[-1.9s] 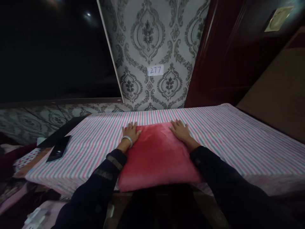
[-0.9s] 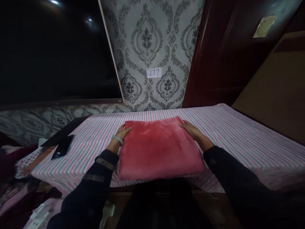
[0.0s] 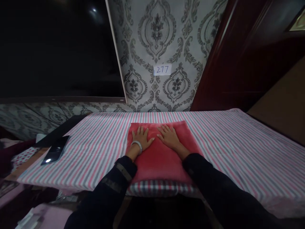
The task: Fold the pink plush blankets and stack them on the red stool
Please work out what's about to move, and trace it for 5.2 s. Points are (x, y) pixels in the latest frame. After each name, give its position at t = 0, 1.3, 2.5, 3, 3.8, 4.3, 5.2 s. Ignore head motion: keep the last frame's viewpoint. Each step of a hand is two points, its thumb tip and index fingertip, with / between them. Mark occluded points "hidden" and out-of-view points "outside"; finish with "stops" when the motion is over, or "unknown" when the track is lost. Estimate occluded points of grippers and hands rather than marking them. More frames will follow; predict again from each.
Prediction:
left hand: (153, 138)/(147, 129) (151, 129)/(146, 123) (173, 171)/(170, 154) (165, 189)/(166, 171) (151, 190)/(153, 171) (138, 173)/(146, 162) (167, 132)/(169, 126)
right hand: (157, 136)/(157, 128) (174, 123)/(174, 120) (156, 133)/(153, 127) (156, 132)/(154, 126) (136, 134)/(133, 128) (137, 161)/(130, 149) (161, 166)/(154, 152)

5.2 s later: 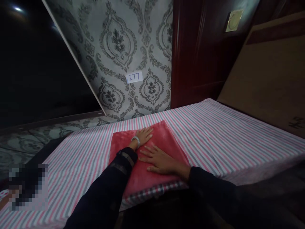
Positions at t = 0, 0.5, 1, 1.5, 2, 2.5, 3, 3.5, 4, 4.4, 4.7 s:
left hand: (151, 135)/(153, 129) (164, 129)/(167, 124) (166, 130)/(168, 126) (155, 130)/(158, 125) (151, 135)/(154, 130) (137, 137)/(140, 131) (133, 140)/(136, 135) (129, 140)/(131, 133) (131, 144)/(128, 137) (118, 141)/(113, 141) (123, 135)/(122, 137)
right hand: (146, 172)/(138, 160) (160, 157)/(153, 146) (175, 193)/(163, 170) (147, 173)/(138, 158) (152, 203)/(139, 182) (128, 189)/(117, 171) (127, 207)/(113, 192) (141, 164)/(135, 152) (158, 135)/(158, 128) unknown

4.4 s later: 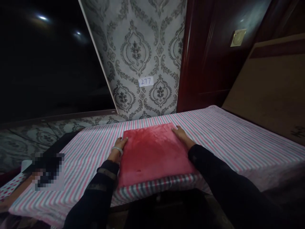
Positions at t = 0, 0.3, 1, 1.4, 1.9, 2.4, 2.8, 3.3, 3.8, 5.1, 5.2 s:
pink plush blanket: (153, 151) (154, 151) (150, 134) (154, 148) (152, 149) stops
left hand: (128, 137)/(123, 137) (135, 131)/(132, 133) (122, 148)/(121, 138) (123, 160)/(120, 166) (119, 163)/(119, 166) (126, 151)/(126, 150) (129, 156)/(131, 156) (123, 156)/(127, 147) (125, 158)/(126, 148) (143, 134)/(139, 129) (142, 137)/(138, 131)

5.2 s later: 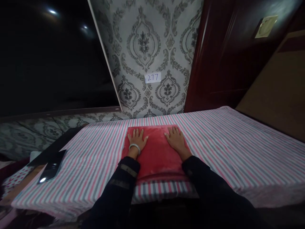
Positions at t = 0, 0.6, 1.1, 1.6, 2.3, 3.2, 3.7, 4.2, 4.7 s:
left hand: (146, 136)/(142, 130) (146, 135)/(141, 129) (142, 157)/(141, 146) (131, 176)/(133, 161) (169, 178)/(166, 158) (169, 186)/(167, 166) (171, 189)/(167, 167) (147, 177)/(146, 159) (149, 179)/(147, 161)
right hand: (166, 133)/(169, 128) (167, 132)/(168, 125) (169, 147)/(167, 139) (189, 174)/(184, 158) (171, 168)/(166, 157) (155, 150)/(149, 141) (157, 138)/(154, 131) (135, 151)/(129, 143) (135, 136)/(134, 130)

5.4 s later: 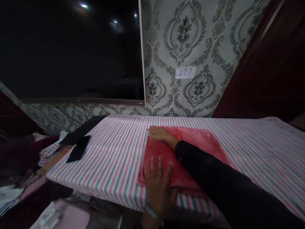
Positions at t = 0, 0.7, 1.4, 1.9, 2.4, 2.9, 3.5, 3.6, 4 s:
pink plush blanket: (178, 159) (178, 159) (178, 159) (178, 159) (178, 159) (178, 159) (188, 152) (193, 151) (202, 153)
left hand: (170, 185)/(171, 165) (187, 186)/(186, 165) (198, 197)/(199, 175) (230, 209)/(226, 180) (228, 212)/(227, 184) (154, 178)/(160, 161) (148, 166)/(153, 151) (148, 158)/(152, 145) unknown
right hand: (147, 135)/(146, 130) (180, 152)/(173, 141) (177, 141)/(172, 132) (196, 150)/(189, 139) (200, 140)/(197, 132) (232, 197)/(227, 174) (241, 178)/(227, 162) (247, 169)/(234, 155) (285, 99)/(269, 101)

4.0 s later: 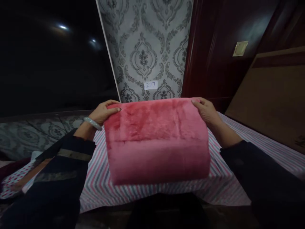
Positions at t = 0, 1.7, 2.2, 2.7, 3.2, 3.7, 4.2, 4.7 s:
pink plush blanket: (157, 140) (157, 158) (156, 150) stops
right hand: (189, 101)/(187, 102) (174, 133)/(177, 132) (176, 128)/(179, 124) (163, 133)/(165, 130) (158, 131)/(156, 127) (155, 137)/(153, 132) (175, 136)/(175, 131) (164, 154)/(163, 145)

